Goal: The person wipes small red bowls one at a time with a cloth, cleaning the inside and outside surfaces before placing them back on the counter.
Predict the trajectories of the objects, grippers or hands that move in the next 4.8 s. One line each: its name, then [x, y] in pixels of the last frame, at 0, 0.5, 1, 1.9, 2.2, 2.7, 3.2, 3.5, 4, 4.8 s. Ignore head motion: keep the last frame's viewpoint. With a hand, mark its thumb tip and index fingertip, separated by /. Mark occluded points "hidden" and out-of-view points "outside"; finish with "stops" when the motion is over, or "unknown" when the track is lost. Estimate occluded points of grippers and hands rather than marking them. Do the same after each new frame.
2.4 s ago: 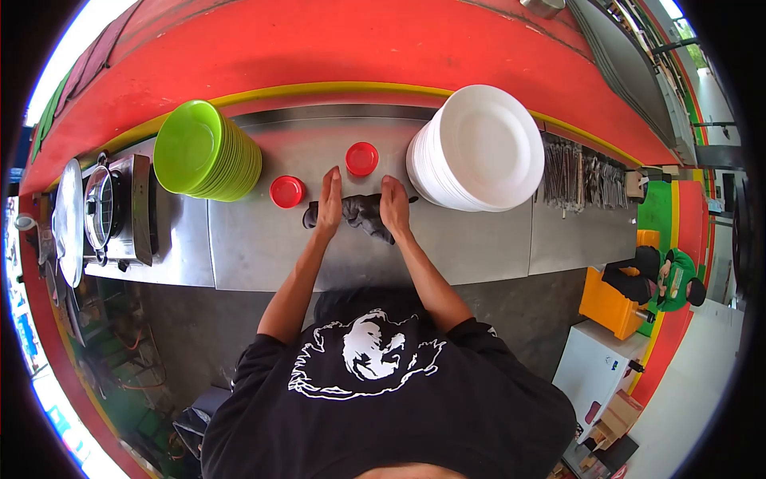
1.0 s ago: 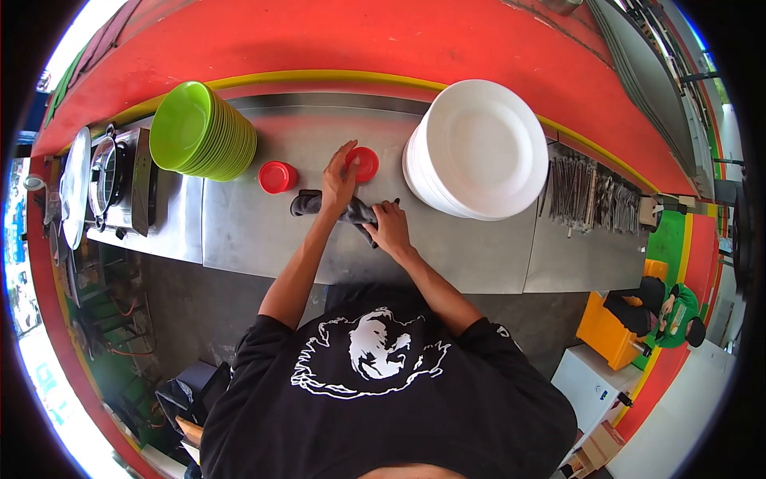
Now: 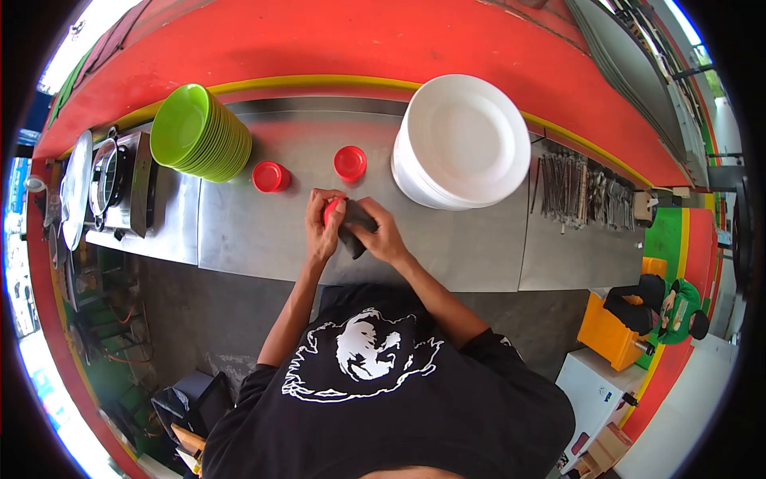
dark gray cloth: [356, 224] [351, 227] [321, 270] [326, 268] [333, 263] [338, 263] [313, 271] [302, 271] [297, 283] [303, 281]
small red bowl: [334, 212] [329, 226] [323, 241] [335, 240] [339, 240] [335, 251] [321, 240] [298, 246] [294, 254] [288, 267]
left hand: [342, 200]/[344, 195] [332, 205]/[355, 205] [315, 235]/[328, 237] [317, 234]/[326, 240] [327, 228]/[341, 236] [336, 231]/[344, 238] [307, 219]/[330, 229] [288, 219]/[303, 226] [291, 241]/[289, 260] [269, 232]/[278, 268]
right hand: [350, 224]/[351, 209] [342, 225]/[351, 215] [329, 242]/[319, 245] [323, 273]/[325, 260] [333, 269]/[332, 254] [339, 257]/[343, 247] [314, 273]/[317, 253] [298, 274]/[310, 256] [292, 276]/[302, 264] [299, 275]/[303, 263]

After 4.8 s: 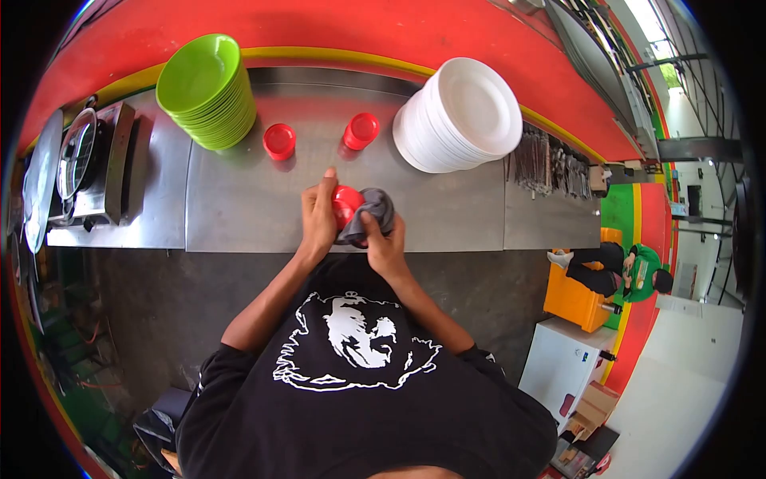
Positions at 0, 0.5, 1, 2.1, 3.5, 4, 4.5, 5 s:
dark gray cloth: [372, 213] [373, 213] [373, 212] [368, 201] [329, 192] [323, 190] [338, 199] [381, 178]
small red bowl: [346, 206] [344, 204] [347, 203] [343, 206] [309, 185] [304, 180] [305, 186] [304, 188]
left hand: [329, 169]/[333, 208] [327, 166]/[345, 202] [336, 172]/[348, 205] [332, 170]/[335, 203] [297, 173]/[304, 172] [296, 173]/[300, 171] [301, 175]/[300, 170] [350, 136]/[345, 125]
right hand: [362, 211]/[359, 202] [367, 209]/[360, 203] [378, 197]/[366, 205] [361, 192]/[357, 195] [317, 183]/[330, 179] [310, 181]/[324, 178] [331, 178]/[339, 180] [385, 164]/[397, 144]

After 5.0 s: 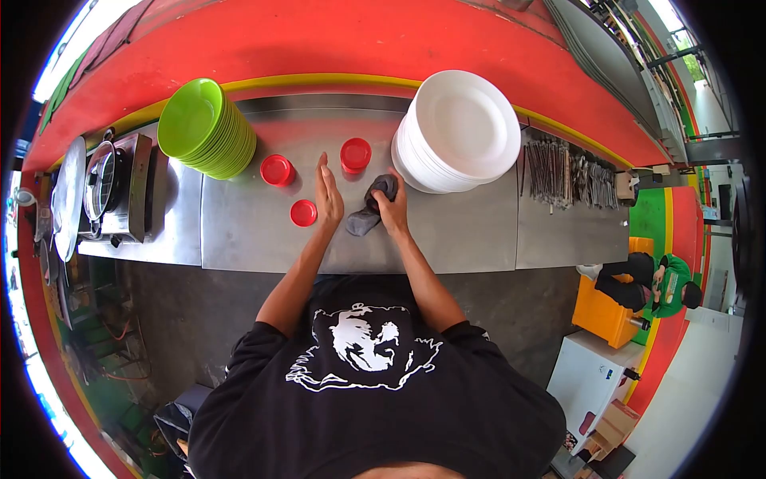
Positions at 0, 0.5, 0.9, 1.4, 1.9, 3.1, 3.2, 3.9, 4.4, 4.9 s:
dark gray cloth: [372, 205] [371, 191] [367, 192] [394, 213] [396, 225] [393, 254] [393, 249] [388, 252] [382, 240] [395, 252]
small red bowl: [356, 152] [356, 152] [356, 153] [383, 190] [380, 212] [380, 214] [381, 216] [367, 208] [357, 215] [373, 224]
left hand: [332, 168]/[330, 155] [346, 157]/[342, 144] [342, 156]/[338, 142] [378, 209]/[376, 188] [394, 209]/[389, 198] [388, 214]/[389, 211] [385, 212]/[391, 213] [362, 202]/[377, 208] [357, 198]/[377, 216] [375, 210]/[382, 216]
right hand: [375, 191]/[388, 169] [365, 183]/[378, 150] [361, 182]/[375, 147] [389, 193]/[391, 181] [382, 211]/[384, 208] [395, 228]/[386, 218] [394, 242]/[389, 227] [387, 242]/[382, 224] [383, 253]/[383, 229] [382, 260]/[389, 239]

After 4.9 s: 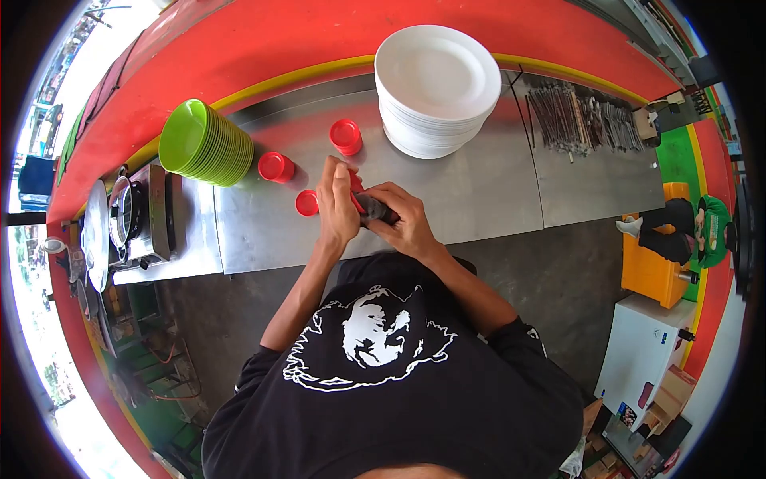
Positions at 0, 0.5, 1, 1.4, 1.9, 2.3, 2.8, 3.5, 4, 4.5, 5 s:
dark gray cloth: [375, 210] [381, 221] [377, 217] [373, 230] [372, 234] [369, 229] [367, 224] [355, 210] [370, 193] [375, 219] [366, 187]
small red bowl: [356, 189] [359, 200] [352, 191] [351, 215] [354, 219] [353, 207] [352, 220] [339, 221] [359, 211] [348, 197] [352, 204]
left hand: [339, 166]/[355, 175] [345, 164]/[338, 184] [327, 161]/[341, 182] [344, 178]/[335, 209] [347, 185]/[340, 211] [326, 182]/[346, 208] [336, 191]/[335, 222] [309, 198]/[334, 210] [341, 194]/[362, 197] [334, 187]/[352, 186] [337, 195]/[354, 195]
right hand: [363, 221]/[364, 196] [364, 221]/[364, 198] [363, 216]/[363, 195] [356, 228]/[353, 211] [359, 229]/[357, 221] [361, 212]/[357, 207] [360, 209]/[356, 203] [346, 220]/[343, 200] [362, 193]/[361, 180] [378, 197]/[372, 183] [364, 182]/[364, 173]

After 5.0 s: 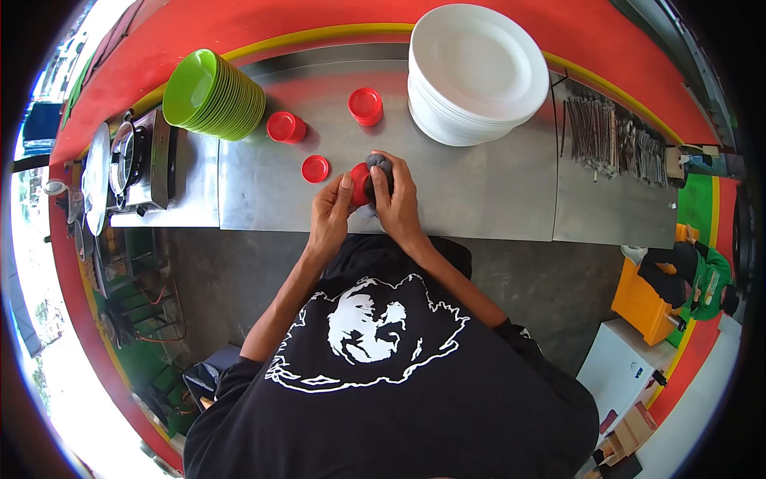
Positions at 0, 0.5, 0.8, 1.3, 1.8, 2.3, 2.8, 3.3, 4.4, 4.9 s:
dark gray cloth: [378, 174] [355, 192] [331, 179] [325, 170] [346, 167] [359, 147] [368, 143] [380, 144] [285, 186] [274, 235]
small red bowl: [360, 184] [339, 185] [315, 176] [316, 170] stops
small red bowl: [365, 103] [365, 103] [365, 103] [365, 103] [365, 103] [365, 103] [365, 104] [367, 114] [294, 172] [287, 180]
left hand: [344, 177]/[363, 178] [339, 202]/[324, 169] [314, 187]/[295, 159] [311, 179]/[299, 153] [324, 144]/[321, 123] [346, 112]/[343, 95] [351, 113]/[343, 97] [353, 134]/[342, 107] [261, 166]/[289, 172] [251, 179]/[280, 178]
right hand: [376, 168]/[378, 156] [341, 173]/[345, 170] [320, 168]/[329, 157] [314, 167]/[323, 152] [346, 141]/[369, 128] [349, 131]/[383, 98] [355, 132]/[383, 97] [365, 137]/[381, 108] [280, 198]/[272, 178] [268, 206]/[271, 196]

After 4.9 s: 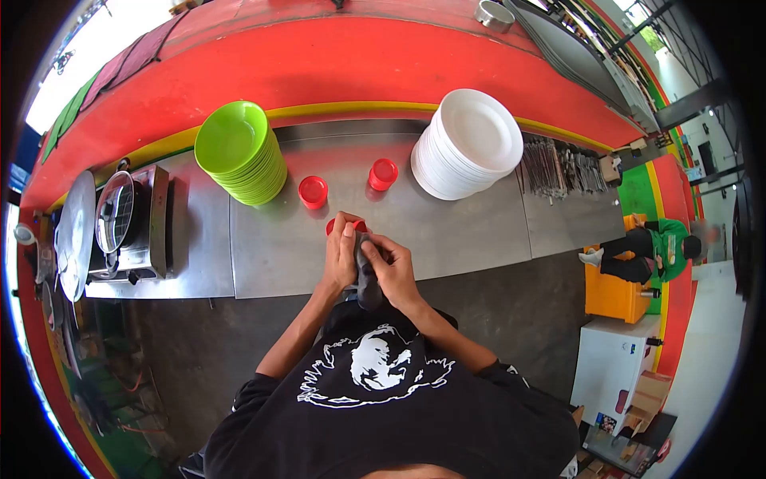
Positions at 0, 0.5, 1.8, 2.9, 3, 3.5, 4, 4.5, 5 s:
dark gray cloth: [367, 272] [363, 256] [405, 225] [475, 253] [477, 254] [466, 267] [464, 283] stops
small red bowl: [359, 229] [352, 246] [371, 234] [435, 248] [444, 250] [443, 248] hidden hidden hidden
left hand: [346, 223]/[361, 225] [337, 231]/[352, 239] [361, 213]/[387, 213] [436, 223]/[440, 242] [446, 224]/[447, 244] [448, 228]/[438, 244] [456, 239]/[446, 261] [450, 244]/[440, 272] [451, 246]/[443, 274]
right hand: [365, 245]/[359, 239] [357, 257]/[355, 243] [418, 250]/[408, 225] [472, 255]/[466, 229] [473, 260]/[467, 238] [461, 265]/[459, 247] [458, 269]/[458, 263] [457, 269]/[458, 269] [464, 255]/[462, 266]

